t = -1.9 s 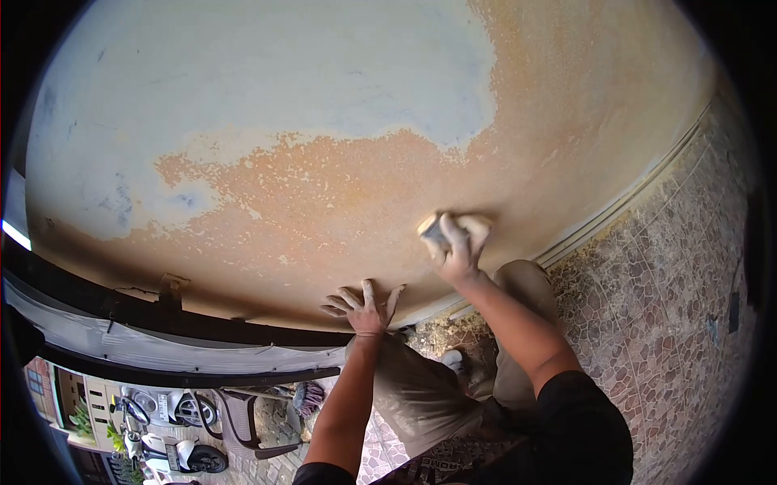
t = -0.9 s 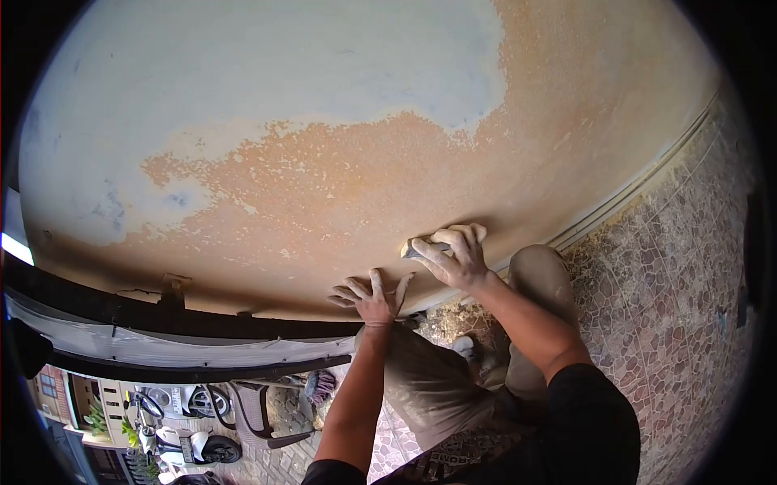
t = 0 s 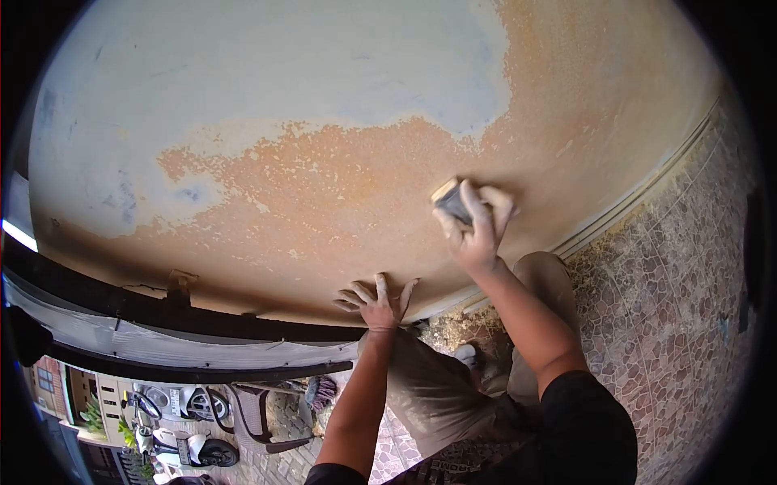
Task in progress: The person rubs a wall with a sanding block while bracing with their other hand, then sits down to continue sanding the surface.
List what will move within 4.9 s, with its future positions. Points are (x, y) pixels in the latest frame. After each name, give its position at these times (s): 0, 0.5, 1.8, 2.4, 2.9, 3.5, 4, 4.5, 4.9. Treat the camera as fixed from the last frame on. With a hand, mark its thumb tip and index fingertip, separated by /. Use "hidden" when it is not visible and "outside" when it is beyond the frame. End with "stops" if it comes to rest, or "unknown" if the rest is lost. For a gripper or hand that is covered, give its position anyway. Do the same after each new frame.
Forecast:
sanding block with dark sandpaper: (455, 204) (482, 185) (457, 215) (444, 239) (475, 197) (422, 258) (418, 263) (458, 203) (453, 210)
right hand: (432, 213)/(463, 184) (443, 200)/(481, 174) (437, 221)/(460, 200) (431, 245)/(448, 224) (449, 200)/(487, 174) (419, 260)/(417, 251) (413, 269)/(407, 256) (442, 211)/(468, 183) (438, 218)/(463, 190)

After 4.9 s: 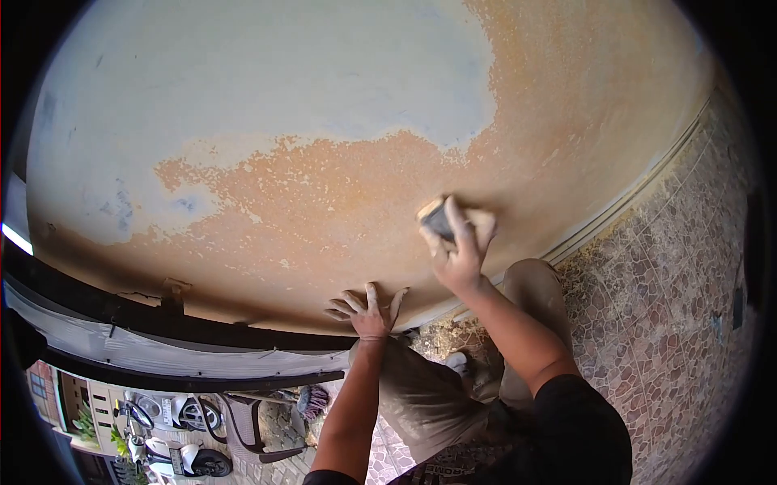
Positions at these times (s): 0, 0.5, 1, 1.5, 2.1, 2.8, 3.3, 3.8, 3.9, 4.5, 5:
sanding block with dark sandpaper: (441, 219) (474, 197) (428, 257) (408, 282) (479, 191) (440, 223) (469, 199) (420, 259) (405, 274) (485, 197) (439, 243)
right hand: (427, 228)/(451, 200) (441, 203)/(475, 178) (417, 262)/(429, 245) (406, 285)/(398, 274) (448, 200)/(483, 173) (422, 231)/(448, 202) (445, 200)/(482, 174) (407, 264)/(420, 247) (401, 281)/(398, 268) (451, 206)/(487, 181) (425, 246)/(444, 227)

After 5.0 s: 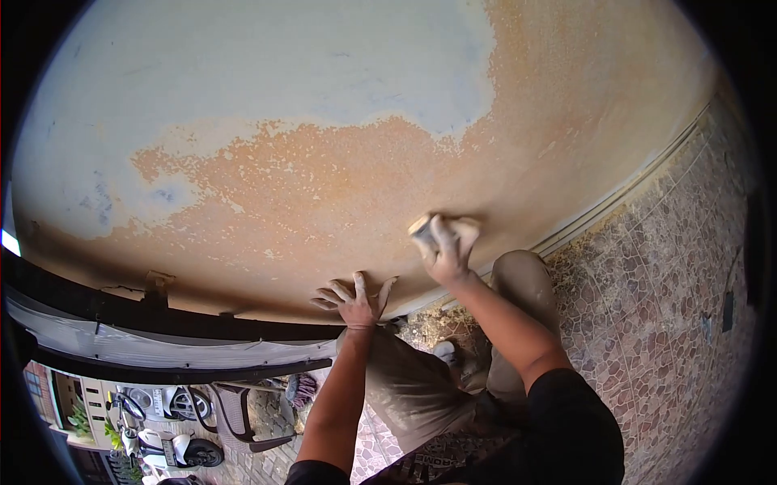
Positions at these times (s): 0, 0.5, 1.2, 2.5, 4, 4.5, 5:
sanding block with dark sandpaper: (429, 233) (403, 267) (414, 246) (397, 252) (405, 258) (416, 227) (459, 194)
right hand: (415, 235)/(434, 217) (396, 270)/(396, 257) (402, 249)/(414, 233) (391, 258)/(397, 238) (399, 262)/(402, 247) (407, 236)/(422, 213) (431, 196)/(472, 170)

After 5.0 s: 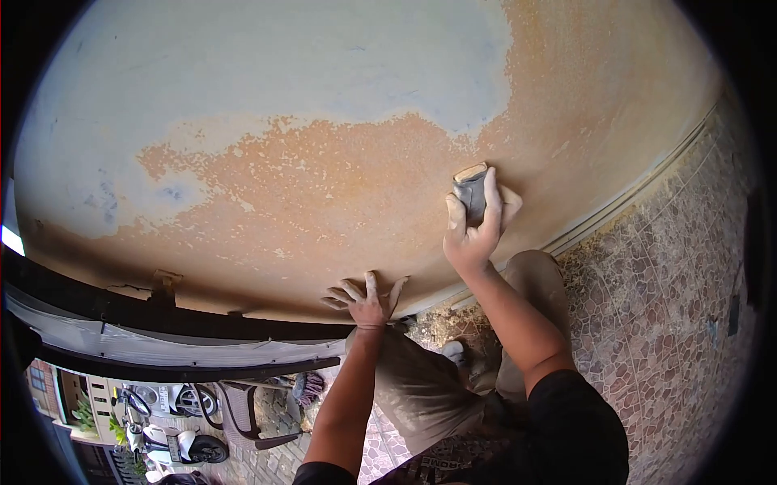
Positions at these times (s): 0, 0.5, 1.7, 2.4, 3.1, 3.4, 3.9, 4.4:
sanding block with dark sandpaper: (474, 194) (427, 244) (431, 241) (469, 206) (467, 200) (416, 249) (479, 197) (443, 216)
right hand: (445, 195)/(486, 169) (413, 251)/(434, 229) (418, 246)/(437, 226) (439, 208)/(480, 184) (437, 208)/(479, 180) (410, 254)/(413, 237) (439, 212)/(473, 186) (423, 220)/(451, 198)

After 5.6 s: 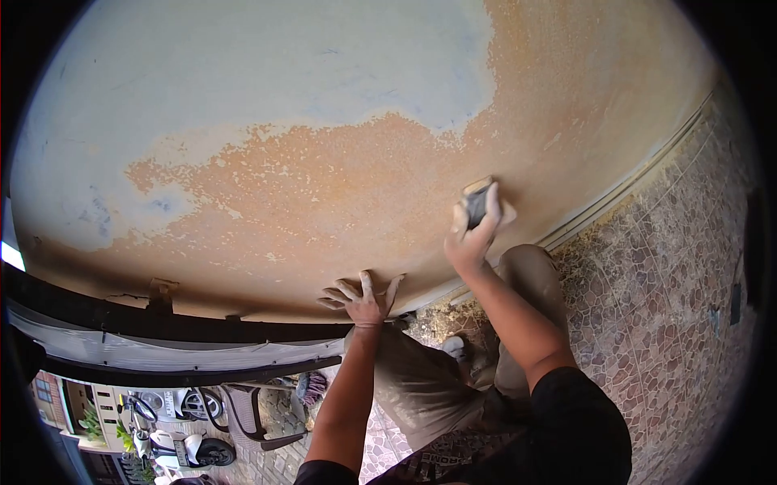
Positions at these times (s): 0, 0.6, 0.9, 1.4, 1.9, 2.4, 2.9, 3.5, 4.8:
sanding block with dark sandpaper: (478, 202) (398, 259) (409, 249) (395, 248) (476, 185) (413, 242) (395, 269) (435, 212) (420, 241)
right hand: (453, 203)/(491, 185) (395, 262)/(402, 239) (407, 251)/(418, 229) (391, 256)/(389, 240) (435, 194)/(477, 167) (406, 246)/(411, 230) (394, 273)/(389, 261) (409, 224)/(438, 200) (410, 246)/(429, 227)

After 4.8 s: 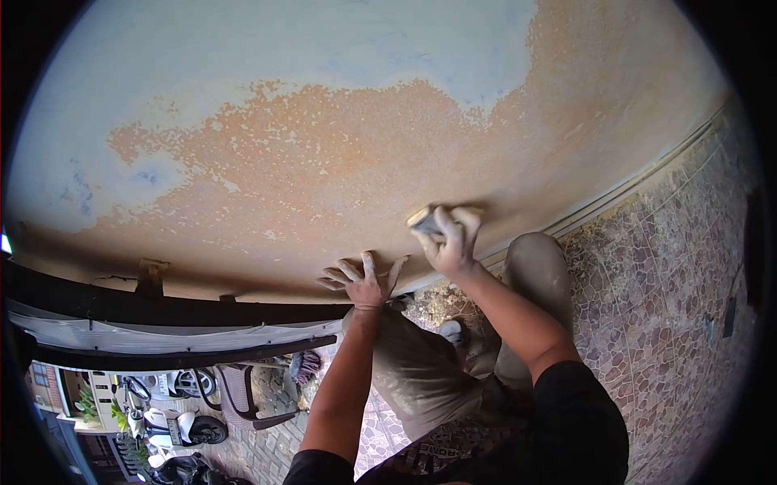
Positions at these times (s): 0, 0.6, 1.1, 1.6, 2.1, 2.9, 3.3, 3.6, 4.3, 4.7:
sanding block with dark sandpaper: (429, 223) (441, 203) (471, 183) (473, 194) (412, 242) (432, 226) (427, 226) (468, 191) (421, 213) (443, 197)
right hand: (417, 228)/(440, 209) (424, 208)/(456, 185) (436, 191)/(479, 168) (445, 195)/(484, 173) (404, 247)/(418, 228) (419, 231)/(440, 211) (413, 234)/(433, 213) (431, 205)/(465, 183) (408, 225)/(432, 198) (427, 204)/(457, 180)

